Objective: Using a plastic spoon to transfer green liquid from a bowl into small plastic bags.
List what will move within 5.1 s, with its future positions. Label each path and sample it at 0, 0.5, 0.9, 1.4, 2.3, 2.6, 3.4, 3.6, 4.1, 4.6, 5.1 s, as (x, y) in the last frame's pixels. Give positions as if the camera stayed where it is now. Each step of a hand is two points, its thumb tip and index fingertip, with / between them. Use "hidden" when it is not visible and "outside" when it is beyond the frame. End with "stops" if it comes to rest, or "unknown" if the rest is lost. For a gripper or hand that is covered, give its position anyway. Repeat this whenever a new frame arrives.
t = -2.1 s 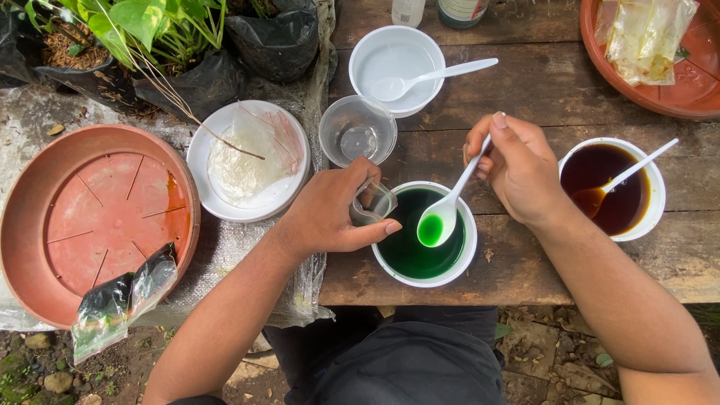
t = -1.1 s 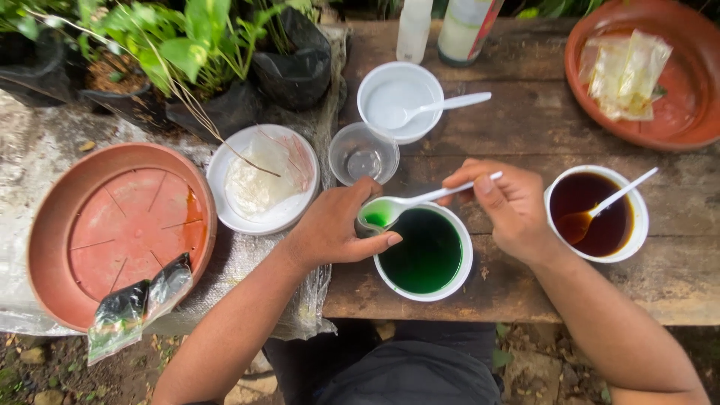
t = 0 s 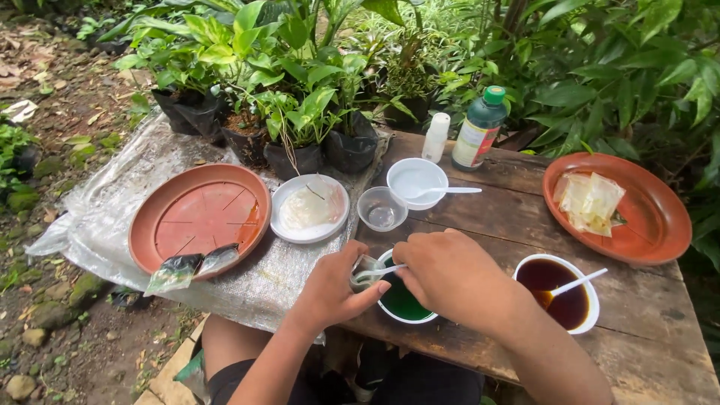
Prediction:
white plastic spoon with green residue: (385, 271) (427, 220) (436, 219) (428, 213) (429, 205) (430, 204) (443, 178) (431, 184) (405, 200) (398, 209) (396, 220)
small clear plastic bag: (364, 272) (352, 258) (349, 245) (347, 241) (352, 248) stops
left hand: (388, 286)/(369, 261) (376, 266)/(358, 250) (376, 257)/(347, 236) (372, 253)/(344, 230) (380, 260)/(349, 236) (382, 260)/(350, 237) (390, 261)/(360, 232) stops
right hand: (402, 268)/(408, 271) (456, 213)/(465, 230) (447, 203)/(479, 213) (430, 199)/(458, 205) (434, 187)/(457, 194) (433, 186)/(460, 192) (449, 164)/(493, 175) (440, 171)/(477, 180) (414, 195)/(452, 194) (409, 209)/(440, 201) (410, 221)/(436, 208)

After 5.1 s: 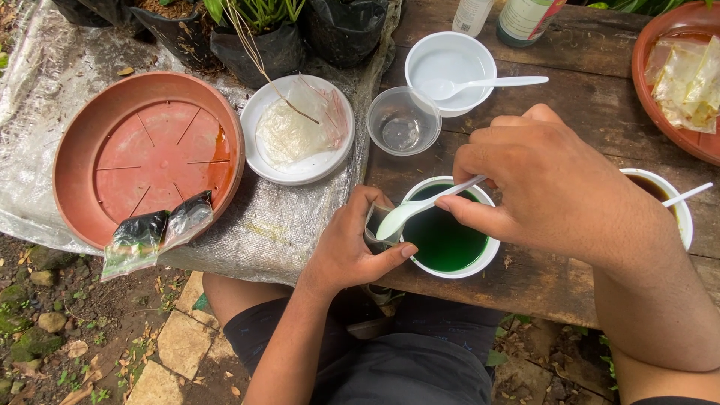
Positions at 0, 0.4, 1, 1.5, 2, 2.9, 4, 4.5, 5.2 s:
white plastic spoon with green residue: (428, 202) (476, 173) (481, 190) (476, 191) (475, 190) (480, 173) (435, 190) (430, 200) (433, 202)
right hand: (442, 205)/(471, 196) (494, 165)/(532, 173) (486, 178)/(517, 187) (481, 181)/(510, 188) (479, 180)/(506, 188) (489, 159)/(518, 175) (450, 187)/(475, 188) (450, 196)/(477, 191) (451, 202)/(476, 192)

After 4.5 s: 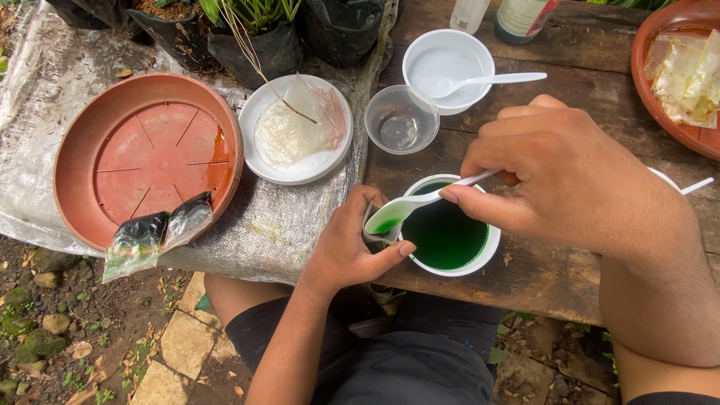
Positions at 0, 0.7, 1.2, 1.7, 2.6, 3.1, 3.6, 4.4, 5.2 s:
white plastic spoon with green residue: (428, 198) (431, 200) (470, 168) (479, 194) (472, 179) (452, 171) (433, 185) (429, 200) (468, 179)
right hand: (447, 194)/(474, 189) (448, 200)/(474, 189) (480, 154)/(516, 167) (482, 186)/(512, 191) (480, 166)/(514, 178) (467, 162)/(493, 174) (452, 182)/(480, 184) (446, 200)/(466, 190) (485, 164)/(494, 175)

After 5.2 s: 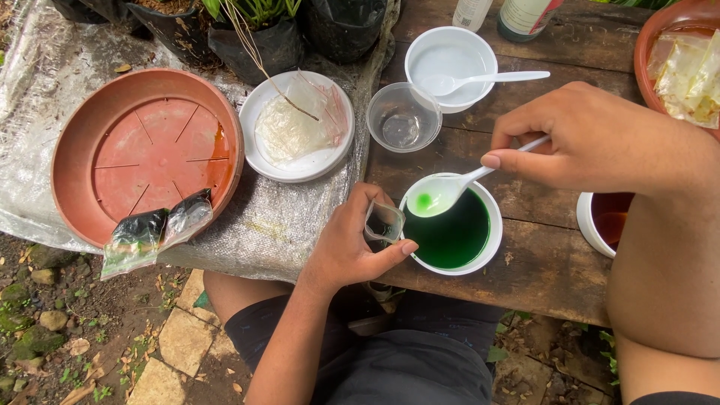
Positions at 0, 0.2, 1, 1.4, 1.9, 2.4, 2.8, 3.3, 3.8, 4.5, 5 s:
white plastic spoon with green residue: (470, 177) (473, 179) (468, 187) (470, 184) (471, 177) (457, 175) (444, 178) (434, 193) (431, 203) (458, 183) (474, 185)
right hand: (488, 162)/(496, 173) (483, 168)/(508, 178) (479, 181)/(498, 184) (480, 178)/(497, 181) (487, 167)/(503, 174) (486, 173)/(485, 164) (469, 184)/(478, 177) (468, 199)/(478, 189) (460, 205)/(481, 200) (481, 194)/(504, 180) (487, 176)/(516, 183)

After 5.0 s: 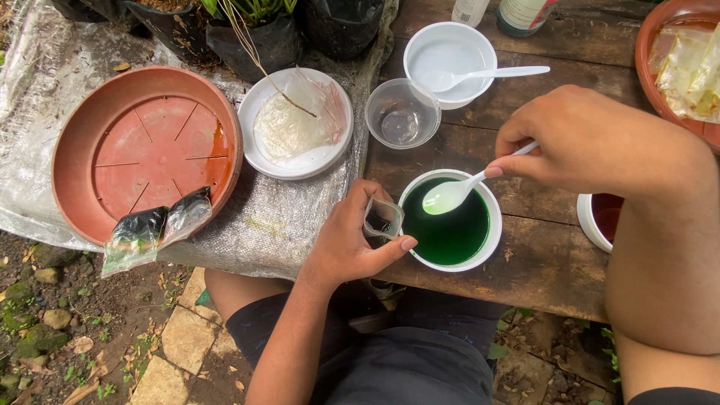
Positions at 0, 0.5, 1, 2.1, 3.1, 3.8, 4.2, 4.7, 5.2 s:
white plastic spoon with green residue: (474, 181) (468, 188) (467, 184) (438, 179) (445, 185) (480, 186) (474, 184) (472, 179) (461, 171)
small clear plastic bag: (381, 219) (382, 220) (383, 220) (380, 224) (381, 222) (360, 223) (372, 225) (374, 225) (378, 223)
left hand: (414, 239)/(385, 206) (414, 241)/(383, 208) (414, 240)/(385, 209) (413, 240)/(387, 201) (414, 241)/(384, 205) (386, 241)/(369, 210) (400, 240)/(375, 211) (403, 241)/(376, 211) (411, 243)/(380, 209)
right hand: (487, 172)/(515, 179) (478, 180)/(509, 183) (480, 178)/(505, 178) (465, 183)/(477, 174) (478, 190)/(477, 184) (497, 171)/(502, 175) (489, 172)/(491, 176) (492, 165)/(493, 169) (495, 163)/(484, 160)

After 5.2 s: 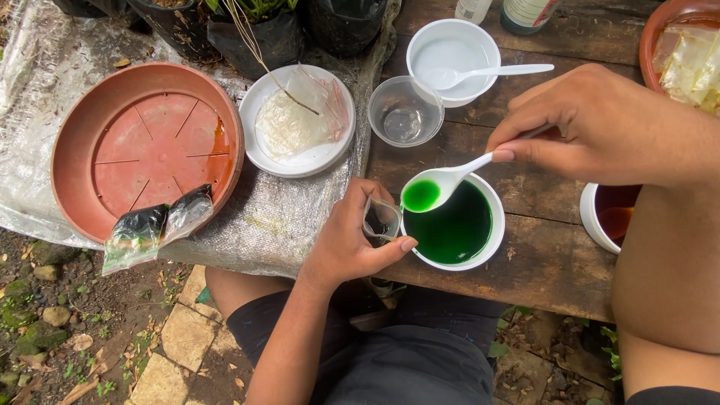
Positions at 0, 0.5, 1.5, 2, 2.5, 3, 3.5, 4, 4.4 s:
white plastic spoon with green residue: (467, 169) (437, 186) (549, 231) (551, 243) (468, 199) stops
small clear plastic bag: (380, 220) (380, 223) (358, 187) (436, 39) (424, 30) (408, 32) (422, 34) (411, 45) (418, 57)
clean white plastic spoon: (488, 72) (488, 72) (488, 72) (488, 72) (488, 72) (509, 67) (505, 68) (497, 56) (498, 42)
left hand: (414, 240)/(382, 207) (414, 244)/(381, 200) (308, 152)/(373, 137) outside (465, 6)/(426, 4) (444, 10)/(408, 13) (469, 45)/(417, 7) (448, 40)/(404, 22) (451, 56)/(414, 37)
right hand: (499, 161)/(488, 158) (468, 187)/(470, 185) (575, 224)/(576, 230) (561, 236)/(575, 241) (540, 61)/(544, 35) (511, 83)/(504, 69) (503, 80)/(504, 65) (505, 78)/(500, 65) (507, 71)/(503, 57)

